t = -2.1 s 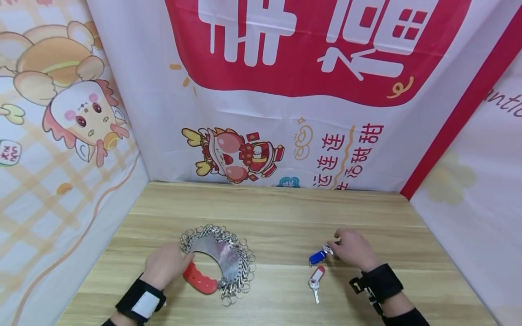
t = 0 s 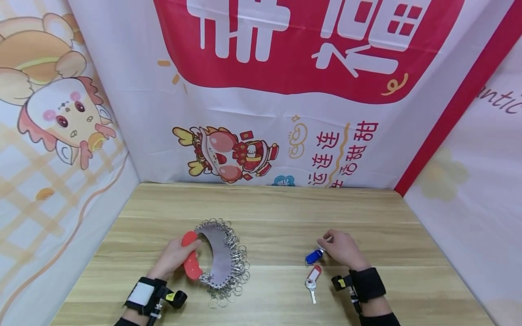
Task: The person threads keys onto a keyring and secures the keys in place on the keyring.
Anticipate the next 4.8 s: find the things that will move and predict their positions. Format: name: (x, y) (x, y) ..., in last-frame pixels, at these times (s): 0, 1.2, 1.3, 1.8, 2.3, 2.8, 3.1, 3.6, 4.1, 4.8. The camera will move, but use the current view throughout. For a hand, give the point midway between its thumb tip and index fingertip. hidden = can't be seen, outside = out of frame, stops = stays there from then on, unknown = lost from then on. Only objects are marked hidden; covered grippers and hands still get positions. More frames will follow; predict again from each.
metal keyring plate with red handle: (218, 261) (239, 267) (239, 267) (262, 261) (243, 274) (228, 279) stops
left hand: (195, 243) (218, 242) (218, 242) (245, 239) (222, 257) (203, 256) (230, 251) (247, 251) (245, 252) (249, 248)
right hand: (317, 240) (314, 244) (314, 244) (316, 243) (315, 244) (316, 246) (316, 248) stops

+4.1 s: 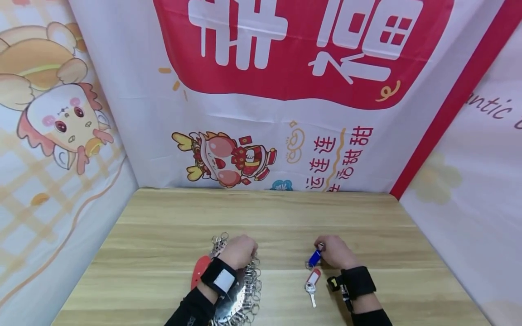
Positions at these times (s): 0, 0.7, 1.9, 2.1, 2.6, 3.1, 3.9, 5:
key with blue tag: (315, 258) (311, 254) (303, 253) (301, 253) (291, 259) (275, 256) hidden (263, 260)
right hand: (314, 250) (314, 253) (297, 251) (298, 246) (280, 244) (263, 246) (256, 246) (251, 249)

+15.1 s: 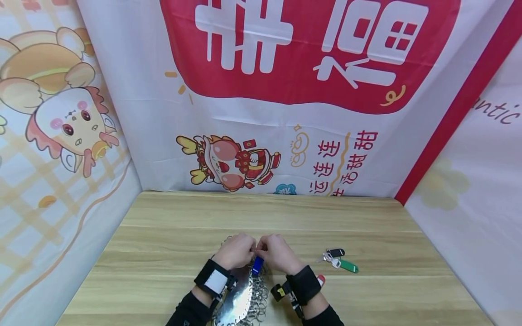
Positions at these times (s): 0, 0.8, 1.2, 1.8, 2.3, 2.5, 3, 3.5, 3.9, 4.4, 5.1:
key with blue tag: (258, 265) (257, 263) (258, 265) (262, 264) (260, 263) (261, 262) (261, 263) (261, 262) (260, 264) (267, 269) (271, 250)
right hand: (252, 252) (252, 250) (252, 251) (253, 250) (254, 248) (255, 248) (254, 249) (255, 248) (253, 250) (257, 255) (266, 254)

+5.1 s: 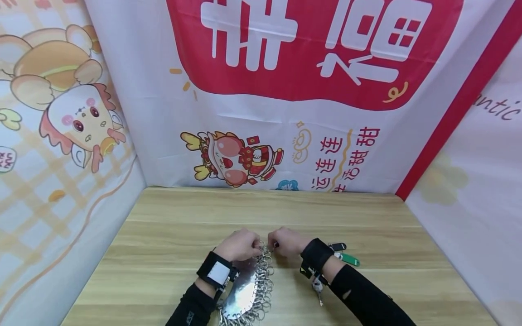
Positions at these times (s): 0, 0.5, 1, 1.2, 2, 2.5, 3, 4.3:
key with black tag: (338, 246) (338, 246) (338, 246) (338, 246) (335, 247) (330, 251) (328, 250) (300, 239)
left hand: (255, 252) (252, 251) (251, 253) (252, 259) (266, 265) (266, 268) (265, 268) (262, 261)
right hand: (270, 248) (269, 242) (306, 232) (323, 236) (330, 246) (327, 248) (326, 246) (299, 230)

